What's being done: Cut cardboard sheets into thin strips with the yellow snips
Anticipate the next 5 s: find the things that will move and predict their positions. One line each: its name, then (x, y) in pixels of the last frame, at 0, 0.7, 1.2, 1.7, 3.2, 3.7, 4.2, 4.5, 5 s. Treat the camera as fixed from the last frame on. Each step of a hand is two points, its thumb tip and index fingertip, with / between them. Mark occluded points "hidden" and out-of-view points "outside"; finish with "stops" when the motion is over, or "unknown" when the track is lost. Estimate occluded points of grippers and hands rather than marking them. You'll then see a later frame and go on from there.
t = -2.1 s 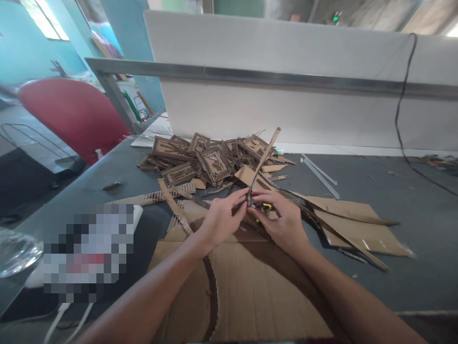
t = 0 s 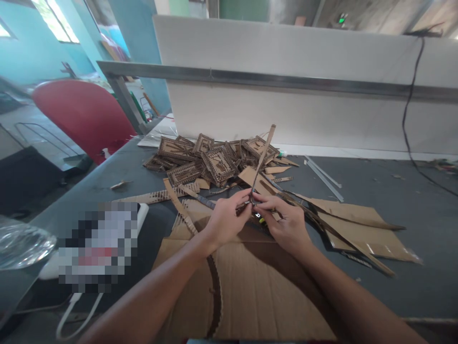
thin cardboard strip with paper liner: (253, 191) (253, 191) (252, 192) (253, 192) (246, 208) (249, 206) stops
blue hot glue gun: hidden hidden hidden hidden hidden hidden hidden (204, 148) (220, 150)

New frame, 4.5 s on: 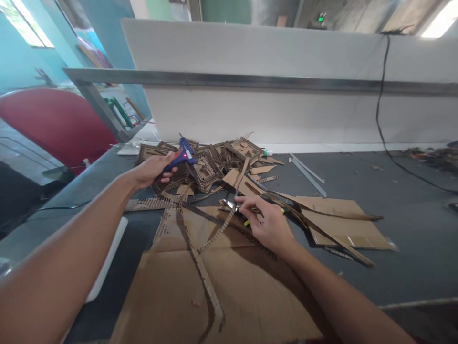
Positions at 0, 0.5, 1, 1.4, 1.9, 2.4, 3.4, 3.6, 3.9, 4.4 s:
blue hot glue gun: (182, 156) (201, 156) (199, 156) stops
left hand: (181, 155)/(176, 167) (194, 156)/(195, 166) (194, 165)/(193, 167) (237, 213)/(239, 214) (235, 214)/(237, 209) (231, 218)/(238, 211) (234, 212)/(235, 200) (234, 211)/(234, 198) (233, 212)/(237, 202) (231, 214)/(237, 204)

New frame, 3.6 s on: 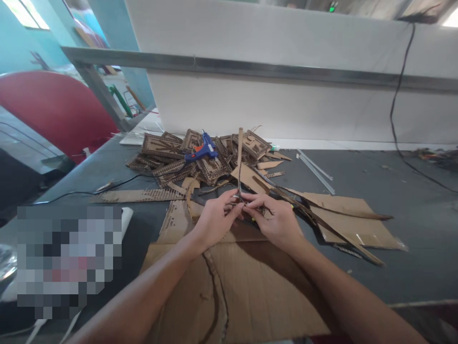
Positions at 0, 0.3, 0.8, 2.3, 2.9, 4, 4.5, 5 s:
left hand: (243, 205)/(241, 192) (242, 205)/(245, 196) (239, 208)/(245, 198) (238, 209)/(245, 200) (242, 205)/(243, 194) (243, 205)/(244, 193) (240, 206)/(241, 191) (240, 205)/(241, 191)

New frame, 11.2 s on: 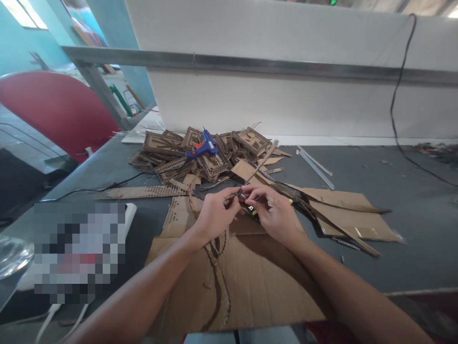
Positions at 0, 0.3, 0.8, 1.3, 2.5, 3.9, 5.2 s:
thin cardboard strip with paper liner: (239, 197) (239, 200) (238, 199) (239, 199) (235, 200) (232, 202) (209, 218)
left hand: (240, 200)/(245, 192) (243, 200)/(244, 191) (241, 200)/(248, 195) (243, 201)/(247, 196) (240, 204)/(247, 193) (239, 201)/(246, 191) (221, 171)/(223, 181)
right hand: (250, 199)/(250, 203) (249, 200)/(251, 203) (250, 199)/(252, 203) (248, 204)/(256, 201) (252, 199)/(254, 201) (248, 201)/(250, 204) (332, 264)/(331, 253)

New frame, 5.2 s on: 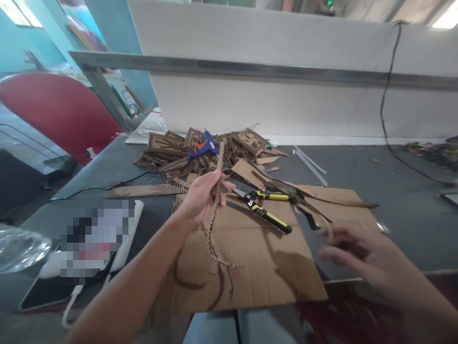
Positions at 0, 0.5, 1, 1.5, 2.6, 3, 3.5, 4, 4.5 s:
thin cardboard strip with paper liner: (213, 210) (172, 217) (188, 231) (195, 229) (195, 229) (195, 229) (196, 223) (187, 227) (186, 238)
thin corrugated cardboard strip: (214, 244) (214, 244) (214, 244) (214, 244) (227, 215) (231, 219) (203, 219) (193, 252) (199, 254)
left hand: (223, 169)/(224, 178) (183, 177)/(181, 178) (193, 228)/(187, 216) (195, 259)/(199, 252) (206, 255)/(211, 242) (208, 259)/(213, 250) (207, 248)/(215, 240) (199, 220)/(197, 212) (224, 209)/(226, 203)

